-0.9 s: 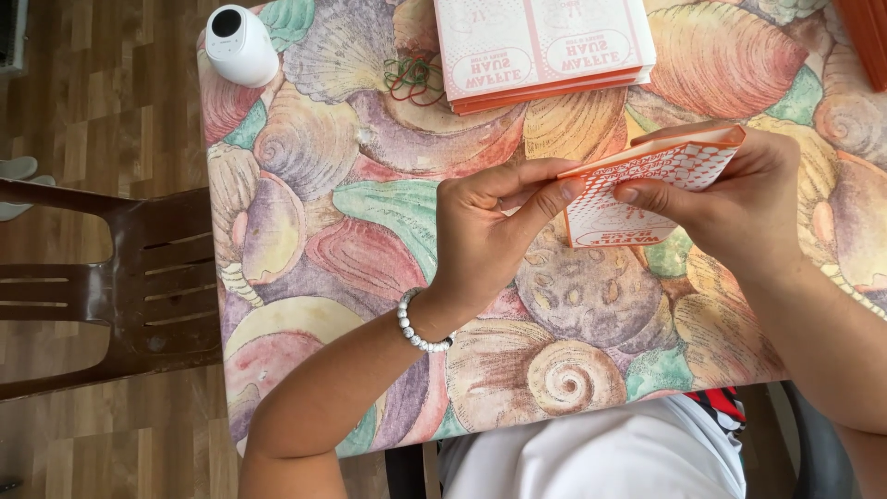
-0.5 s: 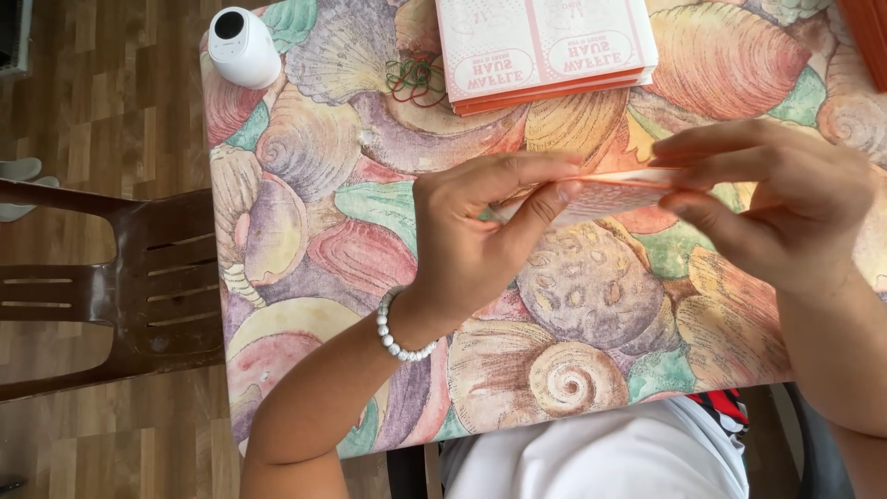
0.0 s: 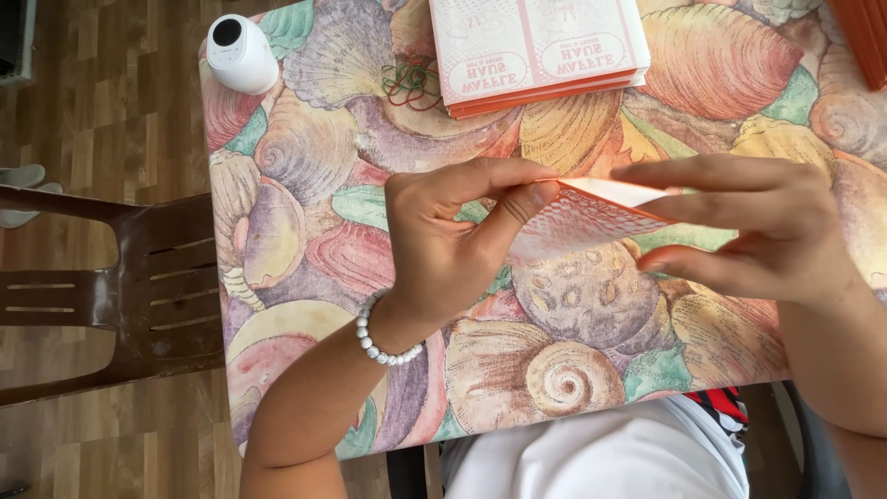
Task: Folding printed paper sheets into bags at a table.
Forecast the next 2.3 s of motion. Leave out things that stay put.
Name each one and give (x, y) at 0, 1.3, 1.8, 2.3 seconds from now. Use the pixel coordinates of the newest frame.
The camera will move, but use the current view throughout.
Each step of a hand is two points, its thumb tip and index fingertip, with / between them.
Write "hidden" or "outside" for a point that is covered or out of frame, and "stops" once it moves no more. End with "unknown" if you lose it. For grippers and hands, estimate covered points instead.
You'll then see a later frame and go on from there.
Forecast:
orange and white printed paper bag: (589, 219) (607, 253) (581, 223) (590, 178)
left hand: (547, 182)/(549, 178) (560, 189)/(559, 177) (523, 160)/(521, 148) (501, 181)/(504, 173)
right hand: (644, 270)/(644, 216) (690, 190)/(707, 162) (590, 141)/(615, 86) (540, 201)/(551, 210)

